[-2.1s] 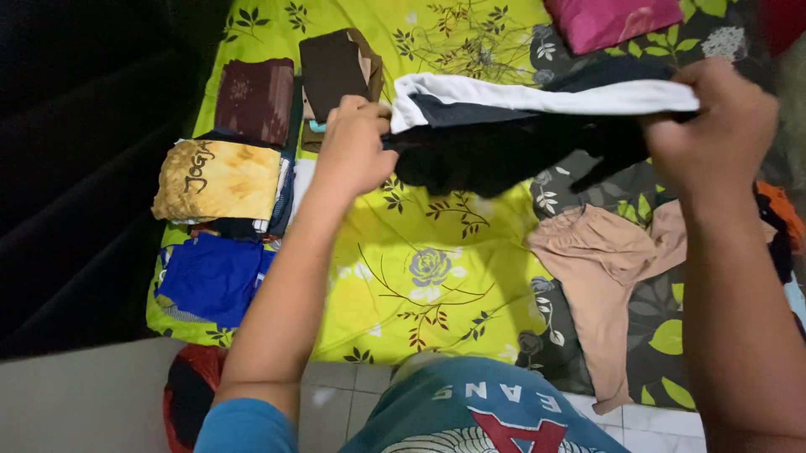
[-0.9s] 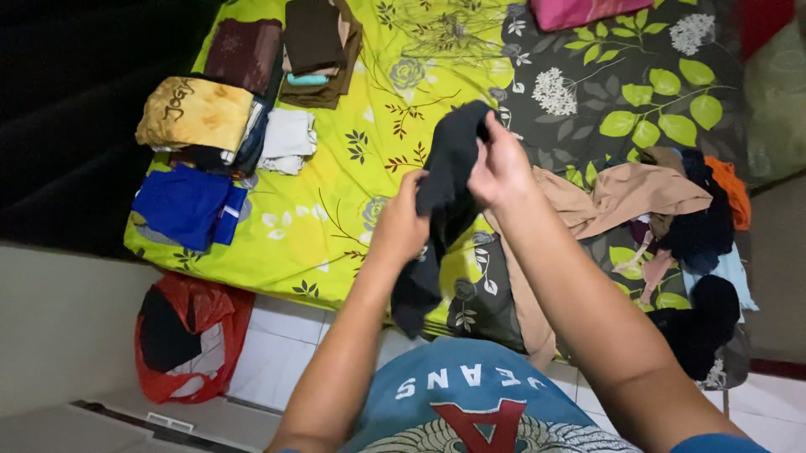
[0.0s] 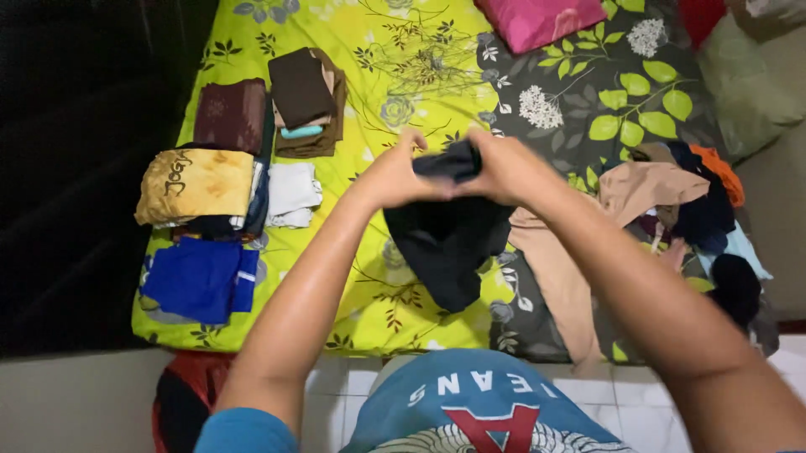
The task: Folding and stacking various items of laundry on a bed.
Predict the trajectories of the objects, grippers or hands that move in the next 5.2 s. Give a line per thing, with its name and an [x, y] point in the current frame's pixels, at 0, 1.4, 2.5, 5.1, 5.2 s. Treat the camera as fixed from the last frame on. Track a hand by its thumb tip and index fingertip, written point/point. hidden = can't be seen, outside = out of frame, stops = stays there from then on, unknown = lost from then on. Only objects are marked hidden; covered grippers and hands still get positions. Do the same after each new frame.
black polo shirt with white collar: [447, 233] [440, 212] [503, 228] [524, 199] [487, 239]
left hand: [431, 177]/[417, 149] [428, 149]/[439, 159] [482, 237]/[491, 199] [514, 100]/[523, 130] [548, 97]/[557, 129]
right hand: [455, 168]/[463, 147] [476, 205]/[490, 189] [538, 196]/[518, 185] unknown

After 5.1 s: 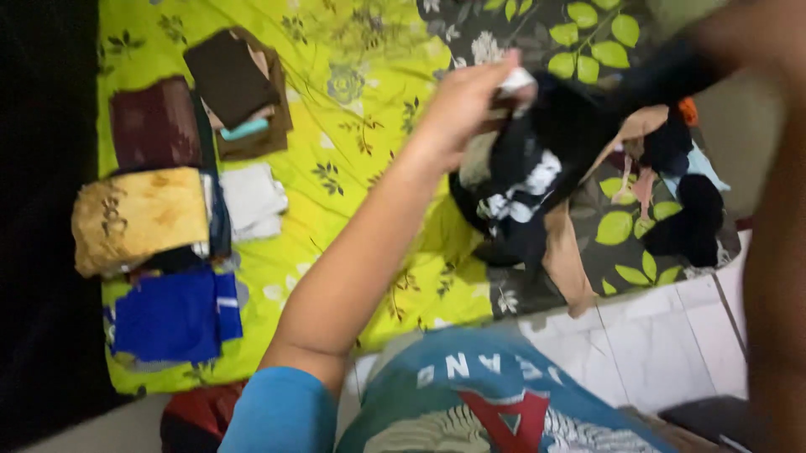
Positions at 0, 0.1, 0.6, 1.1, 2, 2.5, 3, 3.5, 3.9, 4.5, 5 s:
black polo shirt with white collar: [535, 164] [503, 213] [511, 157] [451, 196] [421, 200] [497, 218] [490, 240] [492, 169] [516, 178] [526, 177] [546, 151]
left hand: [511, 57]/[523, 89] [551, 48]/[562, 83] [455, 176]/[451, 124] [425, 113]/[446, 106] [338, 150]/[338, 159] [440, 207]/[439, 186] [424, 161]/[419, 165] [459, 162]/[438, 128] [497, 140]/[490, 159] [478, 146]/[481, 156] [484, 175]/[479, 159]

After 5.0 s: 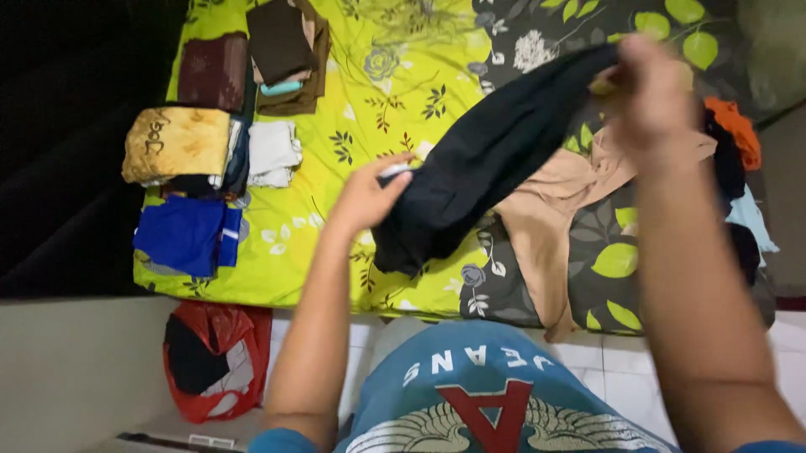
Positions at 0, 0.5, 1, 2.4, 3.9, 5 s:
black polo shirt with white collar: [476, 164] [431, 217] [368, 202] [367, 213] [395, 234] [390, 203]
left hand: [403, 173]/[408, 157] [379, 179]/[409, 159] [317, 132]/[320, 129] [338, 152]/[329, 144] [393, 217]/[389, 220] [396, 196]/[397, 199]
right hand: [630, 53]/[620, 67] [490, 174]/[488, 115] [371, 197]/[373, 159] [424, 161]/[441, 146] [399, 215]/[407, 223] [404, 198]/[407, 199]

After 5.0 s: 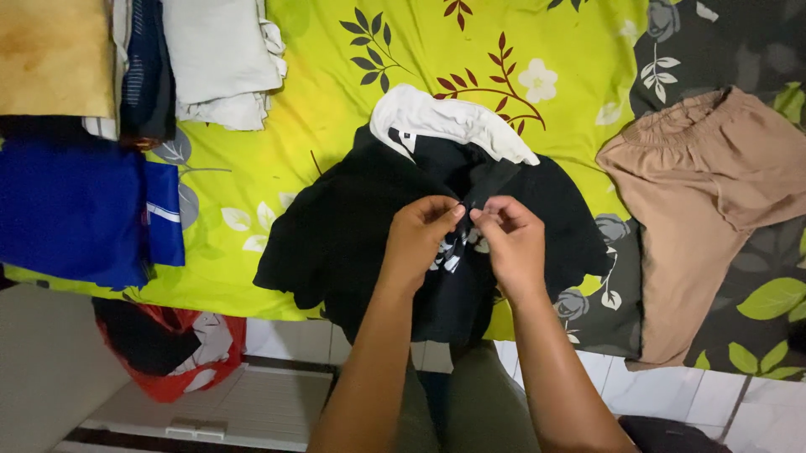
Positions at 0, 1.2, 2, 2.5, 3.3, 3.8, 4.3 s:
left hand: [460, 211]/[461, 211] [466, 201]/[461, 202] [454, 205]/[454, 203] [462, 221]/[457, 219] [428, 202]/[421, 204] [401, 157]/[392, 150] [452, 175]/[442, 177]
right hand: [475, 213]/[483, 217] [470, 204]/[472, 198] [463, 213]/[466, 213] [485, 199]/[483, 212] [481, 198]/[487, 201] [462, 188]/[475, 195] [470, 193]/[479, 198]

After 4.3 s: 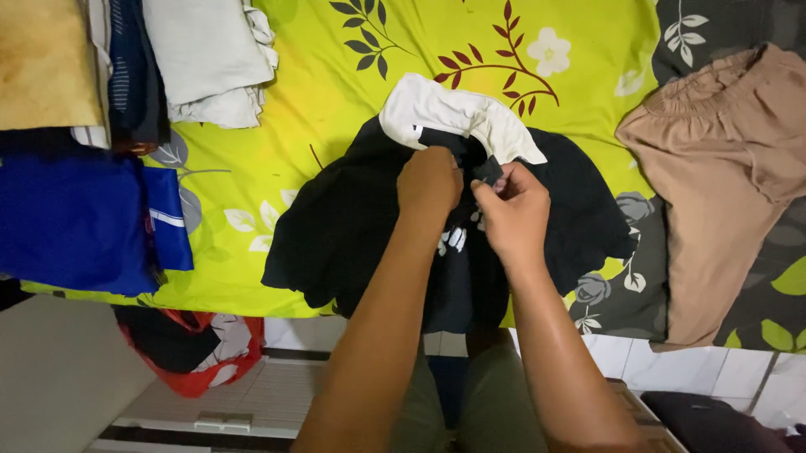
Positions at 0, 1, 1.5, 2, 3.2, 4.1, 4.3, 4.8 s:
black polo shirt with white collar: [443, 214] [440, 205] [429, 212] [428, 211] [431, 210] [429, 199] [432, 200] [419, 219]
left hand: [456, 163]/[445, 166] [424, 161]/[418, 147] [420, 178]/[410, 173] [418, 180]/[414, 174] [426, 177]/[421, 175] [423, 166]/[425, 171] [425, 168]/[420, 169] [388, 178]/[370, 191]
right hand: [477, 182]/[486, 188] [451, 171]/[470, 180] [428, 179]/[437, 182] [429, 185]/[429, 183] [432, 180]/[437, 180] [433, 172]/[436, 174] [449, 181]/[447, 182] [517, 206]/[519, 195]

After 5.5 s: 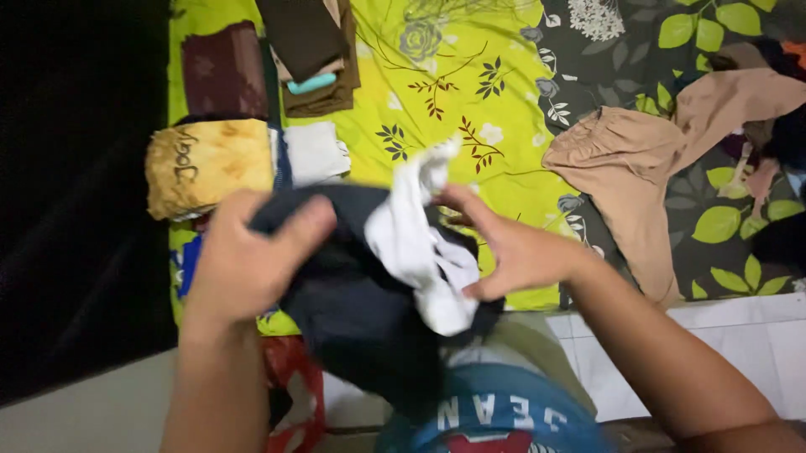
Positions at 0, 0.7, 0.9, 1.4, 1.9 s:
black polo shirt with white collar: [378, 283] [395, 246] [482, 352] [521, 331] [351, 304]
left hand: [328, 221]/[338, 228] [247, 198]/[236, 135] [486, 285]/[527, 195] [467, 235]/[491, 210] [470, 148]/[463, 99]
right hand: [463, 294]/[439, 198] [645, 171]/[646, 199] [549, 193]/[605, 232] [620, 275]/[630, 254] [498, 212]/[550, 193]

